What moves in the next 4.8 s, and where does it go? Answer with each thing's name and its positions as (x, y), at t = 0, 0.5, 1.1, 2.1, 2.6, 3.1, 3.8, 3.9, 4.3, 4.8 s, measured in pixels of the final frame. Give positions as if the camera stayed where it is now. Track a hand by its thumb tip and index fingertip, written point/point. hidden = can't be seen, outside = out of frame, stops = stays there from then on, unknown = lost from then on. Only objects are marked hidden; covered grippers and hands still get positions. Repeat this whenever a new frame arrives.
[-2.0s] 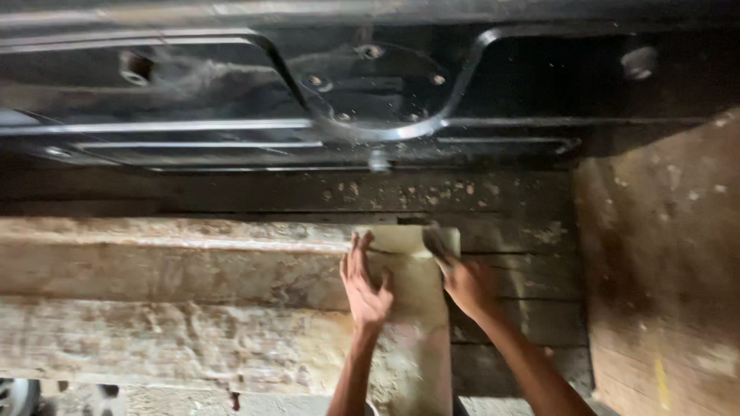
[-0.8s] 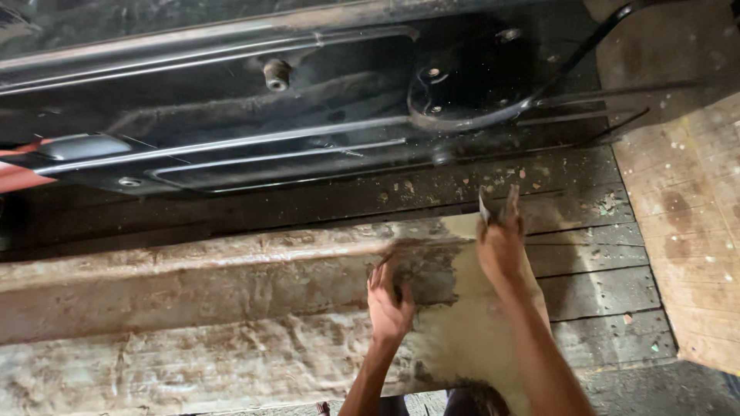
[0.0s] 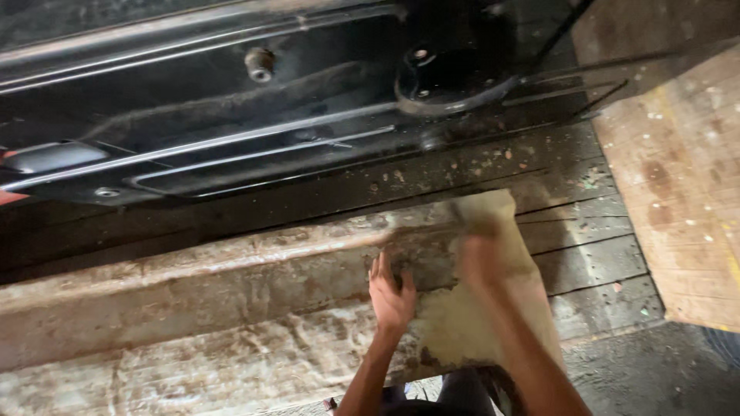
dark gray folded sandpaper: (472, 217) (483, 188) (478, 204) (473, 202) (492, 212) (473, 229) (476, 275) (479, 274) (477, 281) (485, 313)
left hand: (405, 271)/(385, 250) (396, 268)/(383, 249) (395, 267)/(391, 250) (390, 266)/(384, 245) (394, 265)/(389, 245) (399, 264)/(394, 245) (453, 272)/(453, 266) (445, 282)/(457, 269) (446, 302)/(470, 290) (457, 321)/(468, 314)
right hand: (472, 231)/(472, 216) (463, 219)/(461, 220) (469, 222)/(466, 211) (477, 219)/(484, 202) (497, 238)/(497, 228) (488, 265)/(473, 233) (494, 265)/(511, 247) (496, 273)/(510, 255) (529, 279)/(496, 262) (484, 329)/(490, 310)

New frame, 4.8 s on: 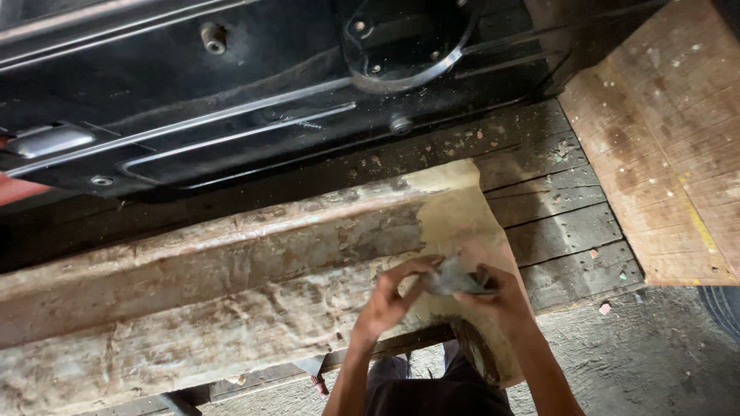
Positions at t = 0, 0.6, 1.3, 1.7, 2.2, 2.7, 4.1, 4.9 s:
dark gray folded sandpaper: (456, 278) (473, 221) (463, 209) (426, 234) (458, 209) (452, 232) (432, 248) (438, 231)
left hand: (427, 286)/(436, 278) (382, 250)/(384, 223) (376, 255)/(366, 230) (381, 256)/(370, 231) (381, 254)/(370, 225) (382, 252)/(369, 226) (373, 252)/(372, 232) (376, 248)/(368, 228)
right hand: (457, 295)/(463, 278) (460, 244)/(464, 234) (447, 248)/(442, 237) (439, 247)/(431, 237) (449, 237)/(443, 225) (449, 256)/(441, 241) (434, 259)/(439, 261) (446, 248)/(433, 236)

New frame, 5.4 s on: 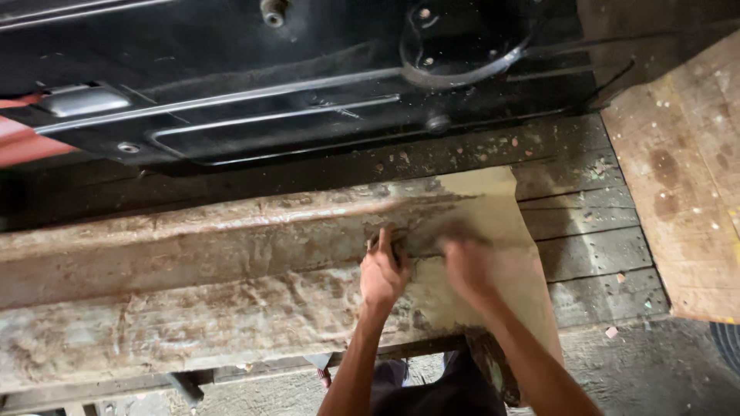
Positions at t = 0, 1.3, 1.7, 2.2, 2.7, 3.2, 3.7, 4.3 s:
dark gray folded sandpaper: (456, 233) (478, 213) (472, 229) (464, 228) (467, 241) (466, 228) (477, 237) (455, 239)
left hand: (398, 247)/(392, 226) (396, 245)/(394, 227) (396, 242)/(394, 227) (397, 242)/(392, 224) (423, 260)/(427, 241) (436, 259)/(446, 247) (420, 245)/(424, 227) (399, 241)/(397, 233)
right hand: (464, 246)/(462, 246) (473, 248)/(471, 224) (476, 248)/(464, 234) (473, 250)/(462, 235) (456, 265)/(470, 256) (450, 249)/(483, 204) (464, 241)/(466, 214) (446, 241)/(448, 218)

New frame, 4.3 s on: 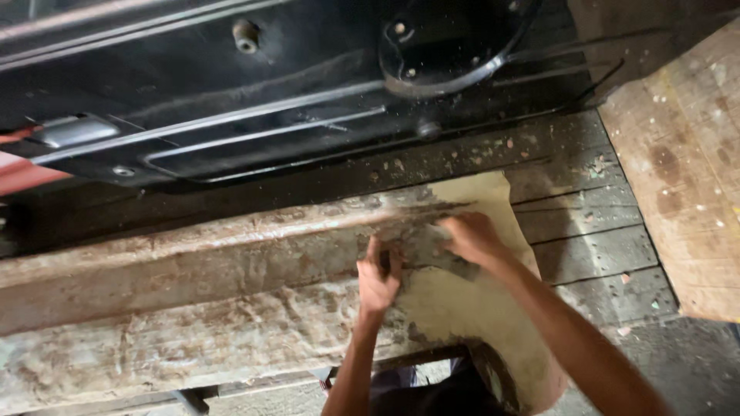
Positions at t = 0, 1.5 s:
dark gray folded sandpaper: (453, 245) (439, 254)
left hand: (394, 250)/(392, 242) (383, 258)/(376, 232)
right hand: (443, 247)/(445, 223) (429, 253)/(433, 233)

